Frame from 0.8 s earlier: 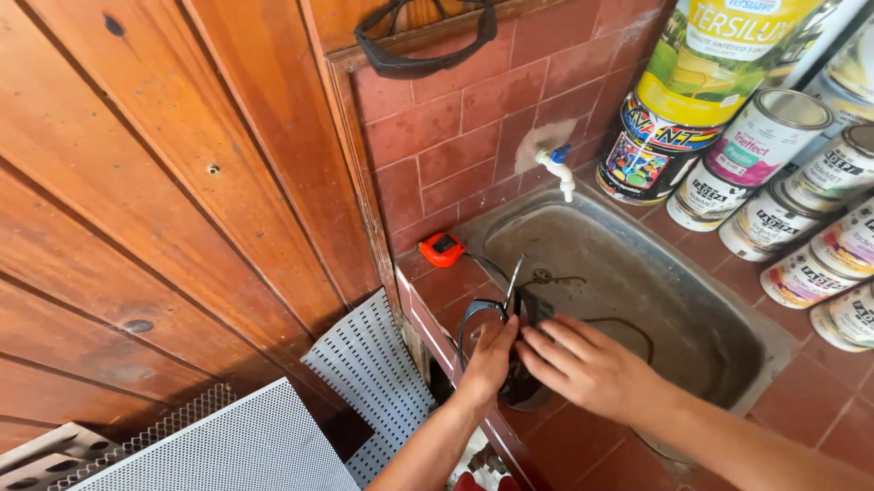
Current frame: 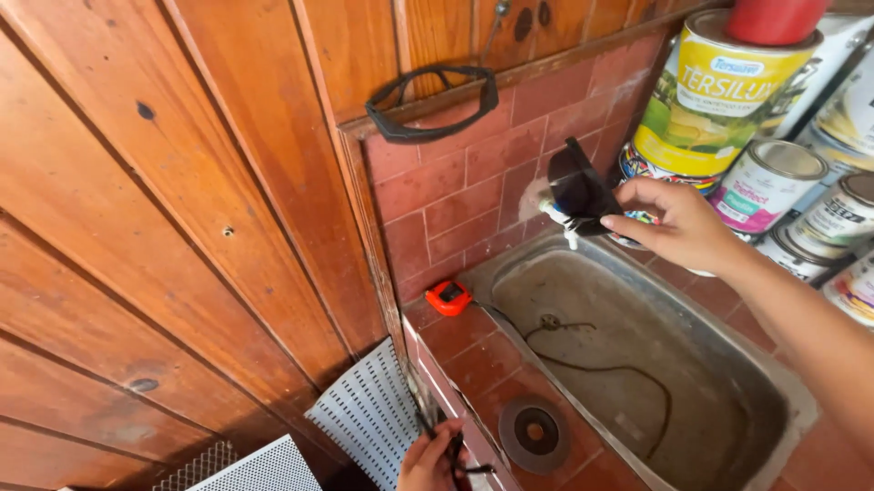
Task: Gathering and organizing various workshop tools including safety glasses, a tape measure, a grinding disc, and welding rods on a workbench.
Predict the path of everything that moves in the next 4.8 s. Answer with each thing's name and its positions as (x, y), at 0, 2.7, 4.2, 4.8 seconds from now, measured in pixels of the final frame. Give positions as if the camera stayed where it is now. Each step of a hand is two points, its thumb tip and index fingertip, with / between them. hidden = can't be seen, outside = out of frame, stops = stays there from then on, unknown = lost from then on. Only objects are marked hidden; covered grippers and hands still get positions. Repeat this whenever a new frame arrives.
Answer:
dark-tinted safety glasses: (582, 188) (543, 75) (537, 79) (549, 76)
clear safety glasses with black frame: (448, 443) (400, 478) (404, 481) (437, 457)
red-handled screwdriver: (426, 416) (383, 452) (387, 455) (426, 430)
left hand: (448, 430)/(459, 422) (422, 477)/(414, 463) (411, 470)/(425, 459) (428, 418)/(454, 420)
right hand: (607, 223)/(614, 219) (580, 109)/(561, 98) (525, 147)/(522, 41) (547, 144)/(545, 30)

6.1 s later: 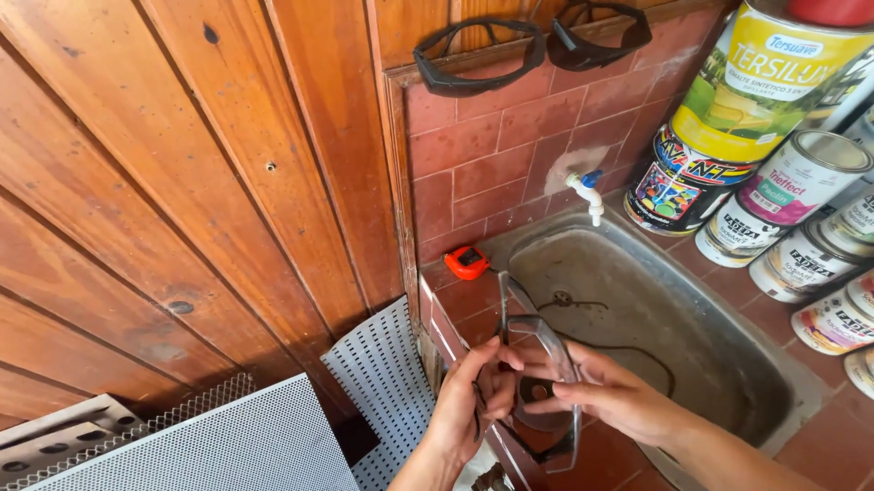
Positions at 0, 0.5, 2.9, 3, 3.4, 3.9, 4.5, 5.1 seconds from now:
clear safety glasses with black frame: (549, 389) (599, 341) outside outside outside outside outside (696, 2)
red-handled screwdriver: (503, 334) (459, 318) hidden hidden hidden (487, 337) stops
left hand: (495, 340)/(519, 367) (440, 321)/(484, 332) unknown
right hand: (555, 387)/(531, 359) (605, 363)/(583, 330) (710, 33)/outside (708, 31)/outside (700, 31)/outside (688, 45)/outside (687, 39)/outside (680, 49)/outside

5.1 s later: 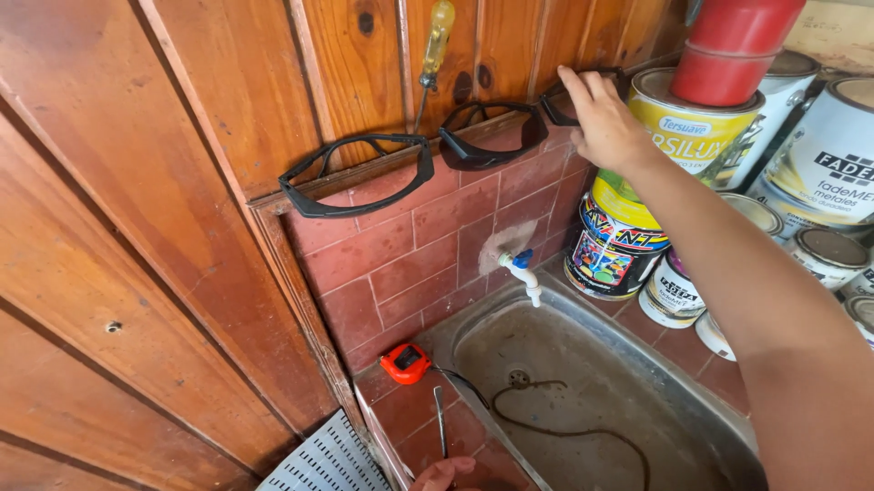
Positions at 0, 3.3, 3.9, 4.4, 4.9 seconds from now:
red-handled screwdriver: (444, 442) (415, 452) (560, 430) (612, 174) (465, 141)
left hand: (445, 453)/(470, 461) (379, 483)/(421, 484) outside outside outside
right hand: (579, 132)/(561, 67) outside (581, 393)/(573, 374) (720, 65)/(698, 85) unknown

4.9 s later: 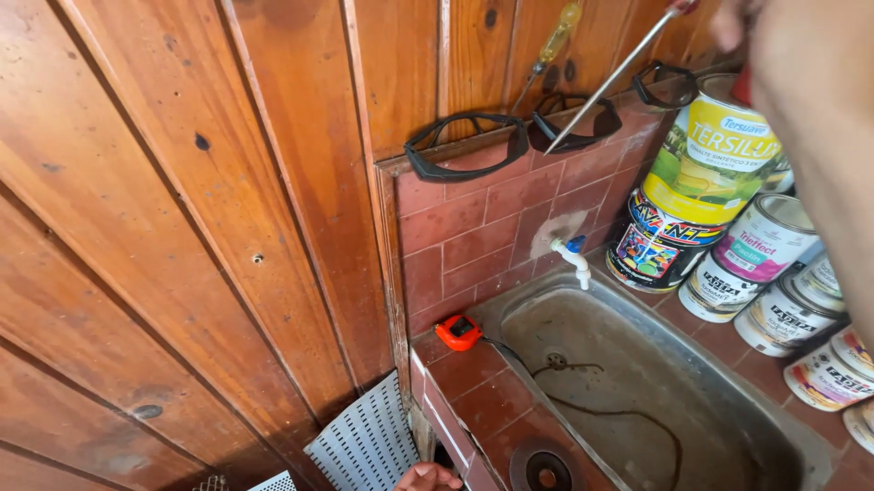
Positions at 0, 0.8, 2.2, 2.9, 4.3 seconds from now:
red-handled screwdriver: (592, 116) (392, 61) (459, 110) (459, 110) hidden
left hand: (416, 465)/(433, 464) (431, 468)/(445, 473) (492, 484)/outside outside/(545, 470) unknown

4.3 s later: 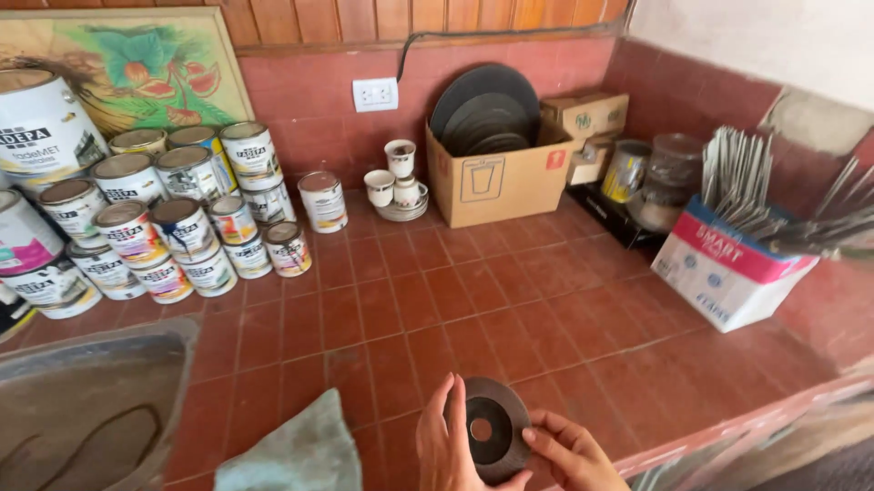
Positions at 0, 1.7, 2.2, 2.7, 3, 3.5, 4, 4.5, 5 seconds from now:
left hand: (527, 469)/(455, 381) (446, 337)/(455, 330) (652, 344)/(661, 347) outside outside outside unknown
right hand: (526, 435)/(511, 423) (559, 185)/(564, 174) (798, 388)/(793, 378) outside unknown

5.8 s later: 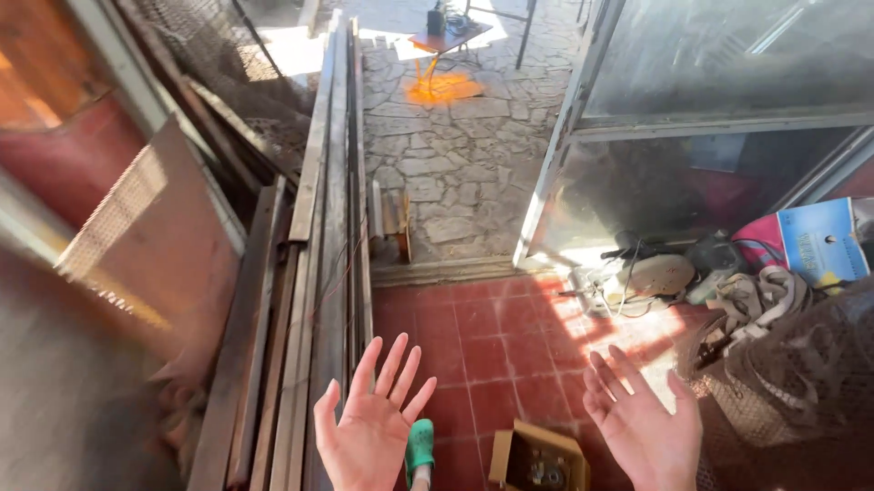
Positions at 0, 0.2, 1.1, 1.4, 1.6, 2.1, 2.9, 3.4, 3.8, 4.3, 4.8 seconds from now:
left hand: (335, 382)/(381, 338) (332, 214)/(367, 188) (407, 38)/(406, 40) outside outside outside outside outside outside outside outside
right hand: (668, 371)/(614, 350) (582, 189)/(539, 183) (508, 13)/(505, 13) outside/(484, 1) outside outside outside outside outside outside outside

